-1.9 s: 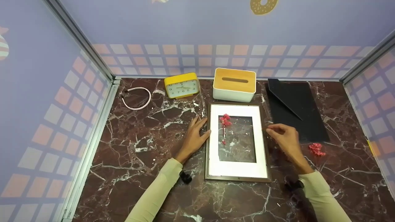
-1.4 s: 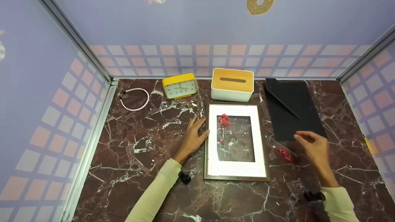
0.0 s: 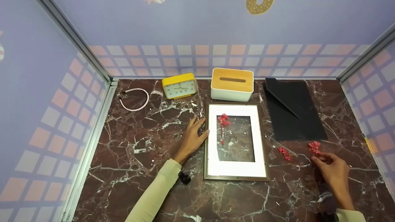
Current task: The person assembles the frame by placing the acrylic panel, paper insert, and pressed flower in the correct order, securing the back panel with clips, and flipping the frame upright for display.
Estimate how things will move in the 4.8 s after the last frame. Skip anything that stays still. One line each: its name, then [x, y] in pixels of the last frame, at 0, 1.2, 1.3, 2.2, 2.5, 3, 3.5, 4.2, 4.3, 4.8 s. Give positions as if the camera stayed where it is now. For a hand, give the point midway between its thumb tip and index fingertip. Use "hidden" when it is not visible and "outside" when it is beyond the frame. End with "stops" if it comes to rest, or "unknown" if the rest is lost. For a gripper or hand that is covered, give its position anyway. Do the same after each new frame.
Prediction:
red dried flower sprig: [315, 148] [302, 132] [296, 130] [261, 120] [251, 119] [235, 122] [233, 121] stops
right hand: [314, 153] [299, 137] [293, 135] [259, 124] [250, 124] [235, 125] [231, 126] [240, 127] [244, 127] [263, 129]

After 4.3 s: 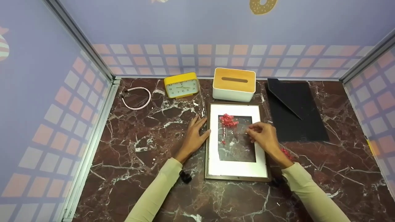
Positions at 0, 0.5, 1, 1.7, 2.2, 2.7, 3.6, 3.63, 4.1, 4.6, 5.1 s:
red dried flower sprig: [287, 154] [287, 154] [287, 154] [287, 154] [286, 155] [285, 154] [264, 126] [263, 126] [249, 121] [241, 121] [238, 123]
right hand: [245, 127] [265, 129] [284, 136] [295, 151] [293, 158] [292, 158] [268, 132] [267, 131] [253, 127] [245, 126] [242, 128]

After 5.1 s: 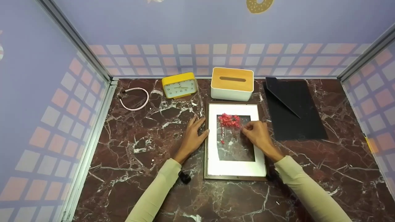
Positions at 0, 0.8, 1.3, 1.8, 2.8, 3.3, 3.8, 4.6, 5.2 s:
black frame back panel with stand: [294, 109] [294, 109] [294, 109] [294, 109] [294, 109] [294, 110] [298, 109] [312, 102] [286, 103]
left hand: [205, 121] [205, 121] [205, 121] [205, 121] [205, 121] [205, 121] [205, 121] [195, 117] [194, 116]
right hand: [241, 128] [259, 120] [287, 117] [310, 121] [315, 132] [317, 132] [322, 128] [339, 128] [326, 119]

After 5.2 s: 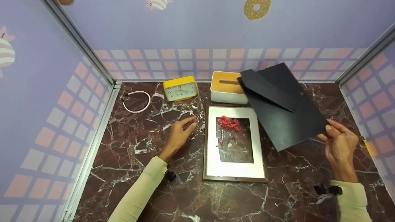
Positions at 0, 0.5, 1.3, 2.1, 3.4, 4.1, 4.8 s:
black frame back panel with stand: [282, 105] [256, 121] [236, 145] [232, 154] [233, 121] [241, 118] [245, 117]
left hand: [194, 118] [193, 120] [193, 119] [196, 129] [190, 129] [201, 134] [200, 126]
right hand: [323, 121] [298, 121] [274, 126] [266, 127] [268, 124] [267, 127] [270, 125]

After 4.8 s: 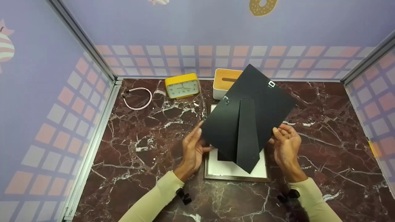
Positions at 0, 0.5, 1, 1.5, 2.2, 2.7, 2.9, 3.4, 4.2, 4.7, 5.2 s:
black frame back panel with stand: [248, 117] [241, 129] [236, 137] [235, 135] [235, 141] stops
left hand: [202, 125] [199, 116] [207, 123] [205, 125] [206, 132] stops
right hand: [273, 125] [267, 126] [261, 128] [260, 127] [261, 136] stops

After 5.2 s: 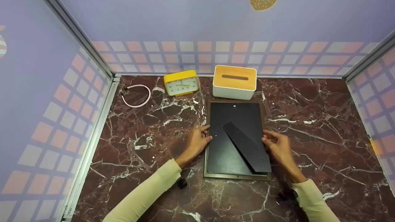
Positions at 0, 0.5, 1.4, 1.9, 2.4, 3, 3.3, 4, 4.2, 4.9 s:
left hand: [208, 129] [209, 130] [208, 129] [209, 128] [209, 126] [214, 124] [215, 125] unknown
right hand: [260, 132] [261, 132] [260, 133] [258, 132] [257, 130] [246, 144] [242, 153] [248, 171] [249, 171] [247, 168]

